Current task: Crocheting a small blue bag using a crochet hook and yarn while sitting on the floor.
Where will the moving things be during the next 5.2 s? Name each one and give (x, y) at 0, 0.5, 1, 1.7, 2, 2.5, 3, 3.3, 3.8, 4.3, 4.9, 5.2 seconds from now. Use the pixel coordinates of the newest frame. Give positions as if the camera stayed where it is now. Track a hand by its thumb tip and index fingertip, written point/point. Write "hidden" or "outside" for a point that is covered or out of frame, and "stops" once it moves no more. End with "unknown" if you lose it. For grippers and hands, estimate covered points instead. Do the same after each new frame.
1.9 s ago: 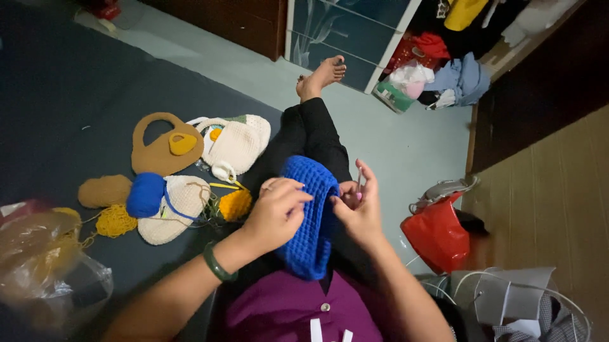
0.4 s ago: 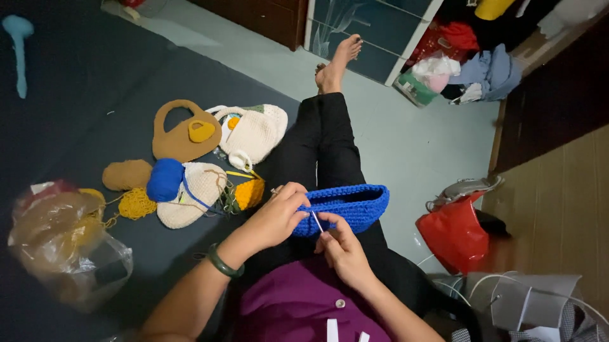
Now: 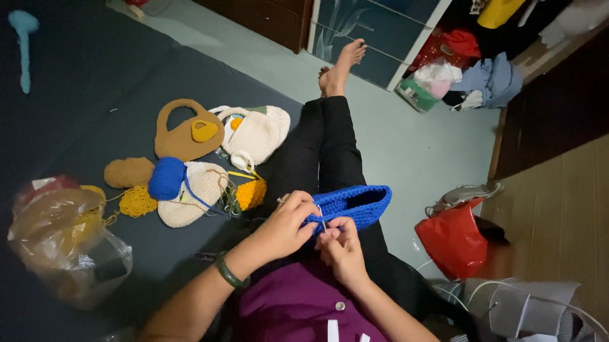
left hand: (311, 224)/(318, 215) (301, 187)/(319, 175) (314, 219)/(345, 176) (307, 204)/(310, 200) (309, 206)/(312, 207) (309, 202)/(312, 200) (309, 207)/(321, 211) (304, 215)/(320, 227) (304, 209)/(316, 213) (307, 209)/(313, 214) (320, 209)/(319, 207) (317, 208)/(320, 210)
right hand: (326, 236)/(332, 225) (324, 230)/(318, 211) (318, 229)/(319, 201) (319, 233)/(319, 204) (320, 232)/(320, 204) (320, 234)/(319, 206) (323, 234)/(331, 214) (320, 237)/(321, 218) (321, 239)/(337, 224) (321, 238)/(322, 232) (326, 235)/(322, 225) (335, 238)/(325, 223)

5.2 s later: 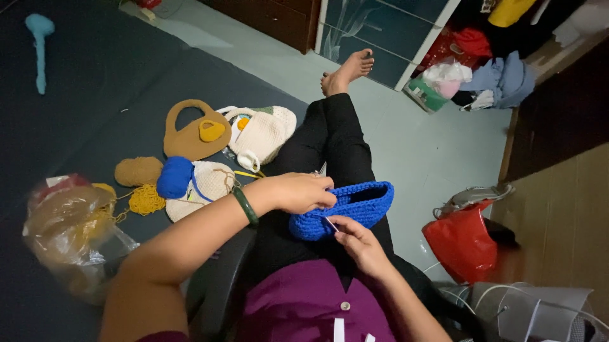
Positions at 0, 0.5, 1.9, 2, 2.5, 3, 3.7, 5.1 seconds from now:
crochet hook with pink handle: (333, 226) (327, 220) (325, 217) (325, 216) (324, 229) (332, 236) (340, 230) (337, 234)
left hand: (321, 206)/(323, 207) (312, 206)/(314, 207) (310, 217)/(313, 213) (305, 216)/(311, 212) (311, 239)/(314, 220) (323, 239)/(321, 228) (320, 235)/(316, 230) (319, 223)/(314, 226)
right hand: (338, 236)/(329, 221) (330, 230)/(328, 205) (327, 225)/(320, 204) (328, 224)/(321, 206) (333, 238)/(321, 223) (340, 243)/(340, 230) (354, 241)/(345, 232) (332, 247)/(332, 230)

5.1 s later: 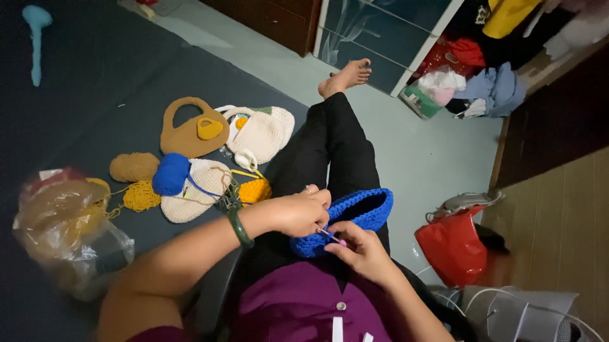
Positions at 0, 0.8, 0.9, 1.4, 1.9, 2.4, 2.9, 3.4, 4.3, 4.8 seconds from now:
blue crocheted bag: (345, 219) (345, 217) (346, 215) (345, 214) (345, 211) (342, 211) (340, 211) (340, 213) (337, 208) (341, 205)
crochet hook with pink handle: (333, 237) (329, 230) (329, 229) (330, 230) (330, 231) (329, 223) (326, 222) (326, 220) (328, 215) (329, 215)
left hand: (315, 226)/(311, 229) (315, 226)/(313, 218) (312, 221)/(310, 218) (307, 222)/(320, 214) (313, 230)/(325, 201) (315, 233)/(319, 194) (308, 221)/(326, 174) (332, 190)/(325, 194) (286, 212)/(293, 211) (317, 223)/(327, 193)
right hand: (328, 250)/(328, 234) (325, 239)/(321, 236) (326, 239)/(320, 227) (329, 242)/(322, 226) (334, 240)/(330, 214) (336, 232)/(330, 217) (330, 236)/(323, 217) (325, 231)/(319, 225) (335, 229)/(319, 213) (337, 228)/(324, 207)

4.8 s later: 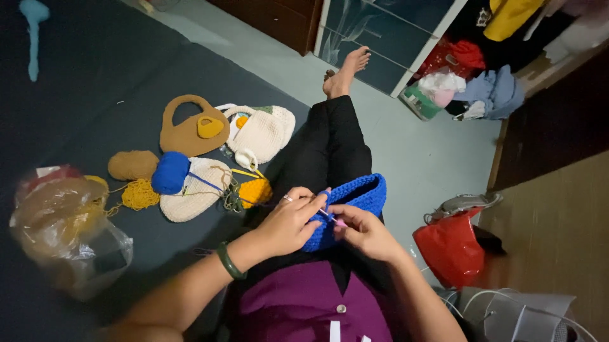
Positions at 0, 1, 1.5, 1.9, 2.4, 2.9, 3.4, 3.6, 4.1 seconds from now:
blue crocheted bag: (344, 207) (345, 209) (347, 211) (350, 215) (353, 214) (324, 190) (328, 201) (326, 214) (330, 217)
crochet hook with pink handle: (332, 218) (330, 220) (331, 227) (333, 238) (331, 239) (326, 235) (327, 219) (332, 222) (335, 242)
left hand: (319, 225)/(331, 195) (318, 228)/(329, 200) (318, 229)/(331, 205) (316, 236)/(334, 212) (322, 237)/(339, 217) (320, 226)/(323, 200) (317, 225)/(319, 200) (316, 223)/(326, 202) (310, 238)/(319, 228)
right hand: (340, 231)/(327, 209) (340, 229)/(335, 219) (356, 239)/(340, 230) (351, 262)/(339, 236) (340, 256)/(335, 236) (332, 234)/(333, 236) (338, 236)/(334, 223) (351, 243)/(338, 220) (346, 255)/(333, 233)

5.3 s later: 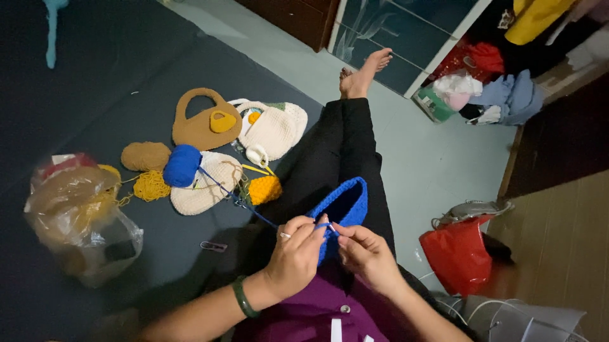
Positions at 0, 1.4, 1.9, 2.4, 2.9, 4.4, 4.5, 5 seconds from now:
blue crocheted bag: (339, 211) (325, 238) (336, 235) (346, 240) (347, 245) (327, 207) (329, 203) (338, 208)
crochet hook with pink handle: (335, 231) (362, 215) (380, 207) (399, 212) (402, 212) (340, 211) (341, 210) (343, 216)
left hand: (323, 241)/(330, 218) (336, 211)/(345, 211) (347, 204)/(366, 203) (368, 208)/(383, 208) (370, 209)/(371, 216) (326, 221)/(322, 218) (325, 219)/(323, 218) (333, 227)/(329, 224)
right hand: (344, 240)/(333, 232) (384, 218)/(371, 219) (404, 202)/(398, 215) (429, 202)/(431, 222) (424, 208)/(423, 218) (351, 218)/(335, 201) (351, 216)/(335, 200) (354, 223)/(343, 210)

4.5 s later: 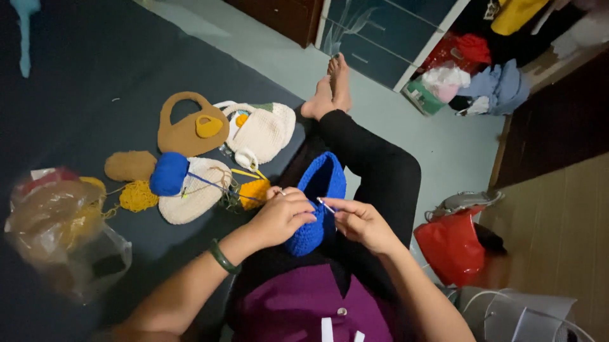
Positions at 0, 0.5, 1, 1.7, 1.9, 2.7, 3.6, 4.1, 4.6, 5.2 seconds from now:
blue crocheted bag: (317, 201) (326, 206) (326, 208) (324, 204) (325, 201) (319, 206) (330, 221) (330, 217) (332, 217) (328, 221)
crochet hook with pink handle: (329, 208) (331, 214) (331, 224) (330, 223) (331, 226) (332, 224) (337, 233) (337, 229) (337, 233) (338, 238)
left hand: (314, 218)/(312, 217) (321, 225)/(318, 222) (310, 226)/(313, 225) (318, 224)/(316, 224) (322, 229)/(318, 229) (317, 226)/(317, 222) (324, 239)/(323, 236) (324, 228)/(327, 218) (326, 233)/(328, 217) (320, 227)/(329, 223)
right hand: (339, 214)/(323, 198) (343, 221)/(331, 208) (341, 231)/(330, 219) (346, 240)/(337, 223) (344, 245)/(337, 223) (349, 236)/(338, 222) (353, 243)/(334, 227) (351, 238)/(333, 224) (350, 241)/(331, 228) (353, 245)/(331, 233)

